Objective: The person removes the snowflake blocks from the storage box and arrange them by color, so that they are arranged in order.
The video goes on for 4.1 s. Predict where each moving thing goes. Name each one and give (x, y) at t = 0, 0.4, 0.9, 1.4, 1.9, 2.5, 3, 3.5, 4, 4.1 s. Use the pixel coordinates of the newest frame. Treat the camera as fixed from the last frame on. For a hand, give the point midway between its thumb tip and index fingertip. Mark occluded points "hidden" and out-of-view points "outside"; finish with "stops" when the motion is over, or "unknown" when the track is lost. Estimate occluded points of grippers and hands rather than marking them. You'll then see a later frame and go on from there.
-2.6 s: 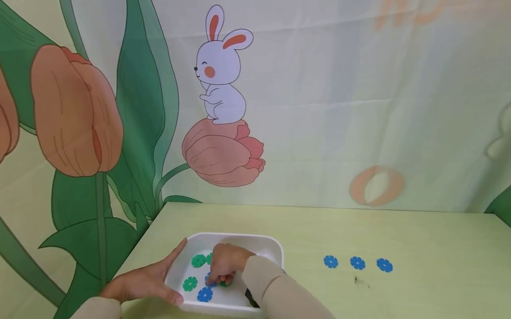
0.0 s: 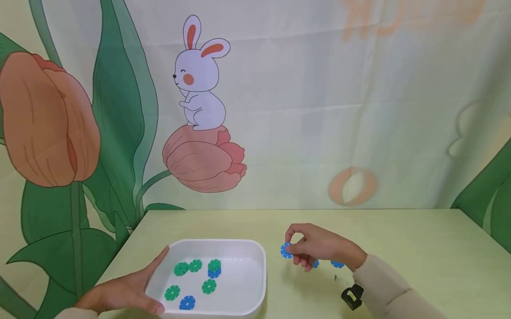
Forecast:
blue snowflake block: (287, 251) (311, 246) (337, 247) (356, 249) (376, 252) (384, 264) stops
right hand: (284, 241) (306, 237) (330, 236) (347, 239) (366, 243) (374, 253) (374, 254) (375, 252) (340, 233) (331, 231)

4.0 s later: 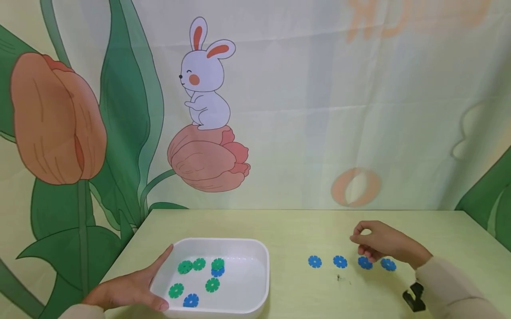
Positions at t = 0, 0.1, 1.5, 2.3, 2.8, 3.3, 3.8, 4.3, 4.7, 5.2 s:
blue snowflake block: (191, 300) (191, 300) (191, 300) (191, 300) (191, 298) (192, 288) (199, 275) (225, 255) (244, 251) (262, 245)
right hand: (343, 233) (335, 231) (206, 252) (197, 280) (197, 287) (199, 280) (205, 265) (228, 246) (246, 242) (264, 238)

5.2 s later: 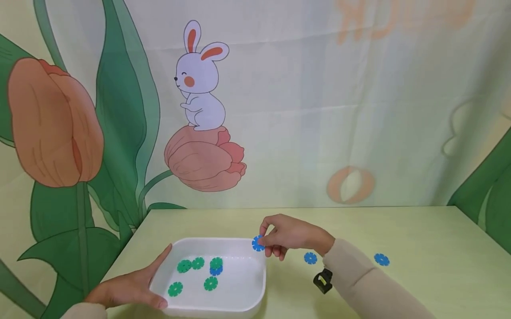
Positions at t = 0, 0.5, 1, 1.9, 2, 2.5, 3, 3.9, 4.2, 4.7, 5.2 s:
blue snowflake block: (259, 243) (281, 236) (308, 234) (349, 236) (353, 237) (371, 243) (388, 246) (405, 259) stops
right hand: (260, 236) (280, 229) (305, 228) (343, 228) (347, 230) (363, 235) (378, 238) (395, 249) (395, 250) (394, 251) (371, 234)

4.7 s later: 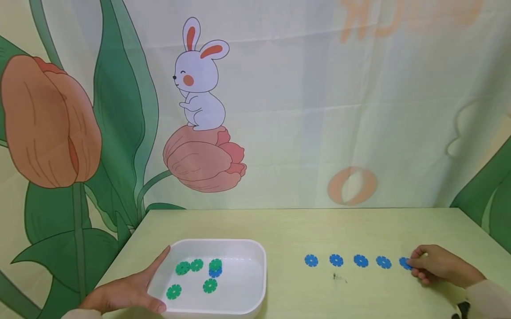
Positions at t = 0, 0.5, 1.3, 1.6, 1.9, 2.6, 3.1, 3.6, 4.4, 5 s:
green snowflake block: (215, 264) (215, 264) (215, 264) (215, 264) (215, 264) (215, 264) (215, 264) (215, 264) (204, 268) (197, 281)
right hand: (396, 253) (373, 236) (312, 224) (296, 225) (267, 229) (225, 240) (212, 248) (219, 263) (208, 264) (213, 264)

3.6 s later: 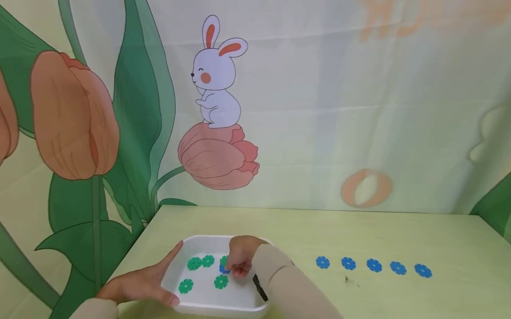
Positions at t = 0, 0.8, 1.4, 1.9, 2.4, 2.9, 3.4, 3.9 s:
blue snowflake block: (225, 269) (223, 267) (221, 266) (219, 262) (248, 245) (276, 240) (304, 241) (337, 242)
green snowflake block: (224, 261) (216, 265) (209, 277) stops
right hand: (230, 260) (219, 261) (224, 261) (224, 256) (248, 237) (274, 232) (300, 233) (330, 232)

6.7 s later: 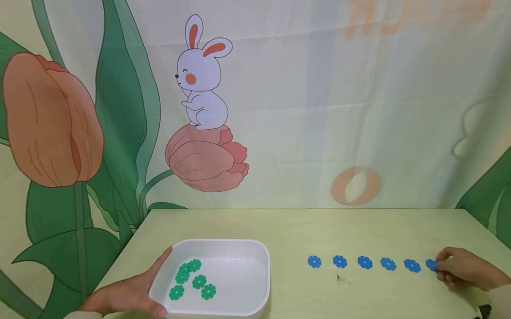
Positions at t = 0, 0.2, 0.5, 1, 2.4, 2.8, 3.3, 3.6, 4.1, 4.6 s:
green snowflake block: (182, 276) (182, 276) (182, 276) (182, 276) (182, 276) (182, 277) (182, 277) (184, 275) (186, 268) (197, 253)

